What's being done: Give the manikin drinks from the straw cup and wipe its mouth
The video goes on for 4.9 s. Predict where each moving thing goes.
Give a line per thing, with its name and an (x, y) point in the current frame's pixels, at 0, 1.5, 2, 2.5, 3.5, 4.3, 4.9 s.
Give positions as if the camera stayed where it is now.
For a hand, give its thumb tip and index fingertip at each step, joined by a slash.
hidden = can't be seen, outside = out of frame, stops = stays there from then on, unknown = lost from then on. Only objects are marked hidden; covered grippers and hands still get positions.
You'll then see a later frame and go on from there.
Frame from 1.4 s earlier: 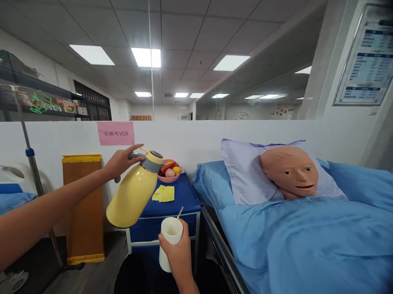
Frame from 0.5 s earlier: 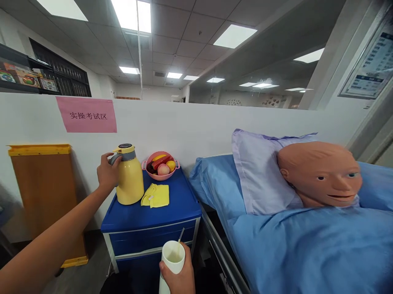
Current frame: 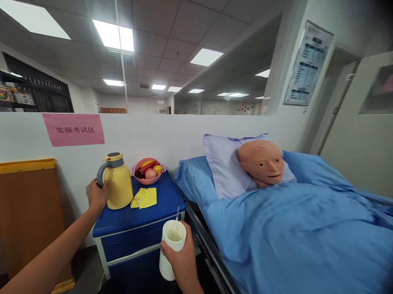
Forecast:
white cup with straw: (172, 249) (296, 200) (297, 200) (302, 204) (301, 205) (298, 205) (294, 205)
yellow cloth: (145, 198) hidden (242, 190) (252, 192) (251, 195) (255, 196) (257, 196)
right hand: (166, 242)/(177, 224) (289, 190)/(289, 185) (291, 191)/(286, 188) (299, 191)/(288, 188) (303, 192)/(289, 188) (306, 190)/(290, 185) (303, 190)/(289, 184)

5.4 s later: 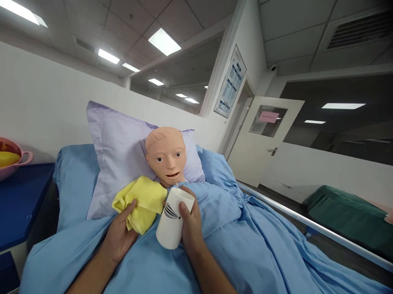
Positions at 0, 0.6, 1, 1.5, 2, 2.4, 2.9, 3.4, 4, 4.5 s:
white cup with straw: (174, 218) (182, 221) (182, 218) (183, 218) (181, 219) (181, 218) (180, 219) (174, 222) (172, 222) (168, 227)
yellow cloth: (141, 203) (185, 180) (170, 188) (173, 182) (181, 173) (174, 186) (170, 185) (142, 189) (142, 197) (141, 197)
left hand: (139, 201)/(142, 193) (182, 192)/(185, 179) (174, 201)/(178, 189) (173, 191)/(184, 181) (181, 185)/(192, 173) (175, 195)/(186, 184) (169, 197)/(177, 189) (140, 182)/(140, 176) (141, 192)/(143, 186) (140, 192)/(143, 187)
right hand: (180, 201)/(183, 189) (195, 202)/(197, 192) (196, 200)/(196, 193) (196, 200)/(196, 192) (196, 200)/(196, 192) (195, 200)/(194, 192) (192, 202)/(193, 192) (178, 209)/(184, 192) (175, 204)/(177, 191) (170, 207)/(170, 194)

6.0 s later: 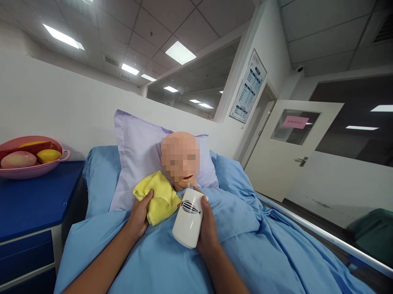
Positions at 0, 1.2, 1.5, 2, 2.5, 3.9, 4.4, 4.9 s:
yellow cloth: (158, 197) (157, 197) (156, 197) (155, 197) (156, 197) (154, 186) (193, 182) (188, 185)
left hand: (155, 191)/(156, 186) (156, 191)/(157, 186) (156, 191)/(156, 187) (156, 192)/(157, 187) (156, 191)/(157, 186) (158, 186)/(152, 174) (192, 192)/(201, 182) (181, 186)/(187, 178)
right hand: (202, 195)/(194, 188) (200, 197)/(191, 191) (198, 198)/(190, 191) (195, 202)/(189, 191) (183, 208)/(184, 197) (194, 205)/(198, 195) (204, 201)/(205, 195) (202, 200)/(203, 194)

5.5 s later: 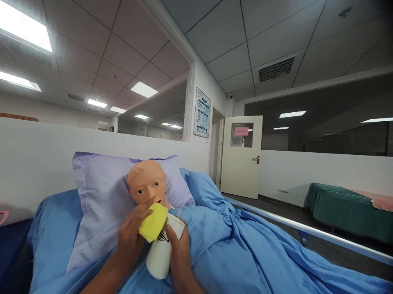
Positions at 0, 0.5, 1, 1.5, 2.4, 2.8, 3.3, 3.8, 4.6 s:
white cup with straw: (164, 247) (162, 246) (163, 247) (163, 248) (163, 248) (161, 248) (160, 251) (156, 254) (155, 253)
yellow cloth: (154, 221) (147, 222) (151, 213) (157, 209) (148, 214) (151, 211) (137, 230) (118, 242) (118, 244)
left hand: (147, 221)/(153, 214) (147, 232)/(156, 227) (156, 224)/(164, 217) (158, 214)/(164, 211) (156, 226)/(162, 221) (157, 219)/(165, 214) (132, 230)/(134, 222) (116, 237)/(118, 231) (120, 242)/(119, 236)
right hand: (168, 225)/(172, 217) (167, 225)/(170, 218) (166, 225)/(170, 217) (166, 225)/(170, 218) (165, 226)/(170, 218) (165, 227)/(168, 218) (159, 234)/(165, 220) (153, 239)/(159, 222) (154, 234)/(157, 222)

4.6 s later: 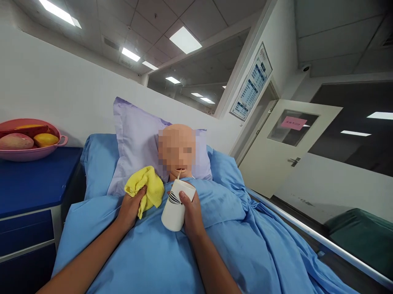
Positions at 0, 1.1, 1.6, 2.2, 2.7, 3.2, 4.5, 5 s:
white cup with straw: (177, 206) (181, 202) (180, 203) (178, 204) (178, 204) (181, 206) (187, 204) (187, 204)
yellow cloth: (146, 188) (146, 189) (146, 189) (146, 190) (145, 190) (150, 184) (191, 173) (183, 178)
left hand: (148, 187)/(147, 182) (147, 187)/(145, 181) (147, 187)/(145, 181) (147, 188)/(145, 182) (147, 188)/(146, 182) (153, 178)/(150, 175) (189, 179)/(201, 171) (182, 184)/(194, 178)
right hand: (180, 192)/(181, 183) (187, 185)/(183, 182) (186, 187)/(184, 182) (183, 189)/(183, 181) (181, 190)/(182, 181) (182, 192)/(187, 182) (197, 187)/(199, 183) (198, 187)/(198, 183)

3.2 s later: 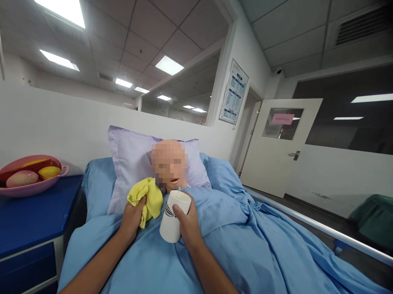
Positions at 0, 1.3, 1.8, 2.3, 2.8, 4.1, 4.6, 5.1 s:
white cup with straw: (174, 216) (181, 214) (182, 214) (181, 212) (181, 213) (181, 212) (152, 212) (123, 211)
yellow cloth: (146, 200) (178, 184) (171, 189) (168, 191) (169, 189) (167, 192) (88, 205) outside
left hand: (148, 194)/(146, 191) (179, 190)/(188, 180) (174, 195)/(182, 187) (173, 200)/(179, 193) (174, 198)/(179, 193) (172, 199)/(177, 194) (61, 212)/(78, 195) outside
right hand: (173, 203)/(179, 193) (188, 196)/(192, 192) stops

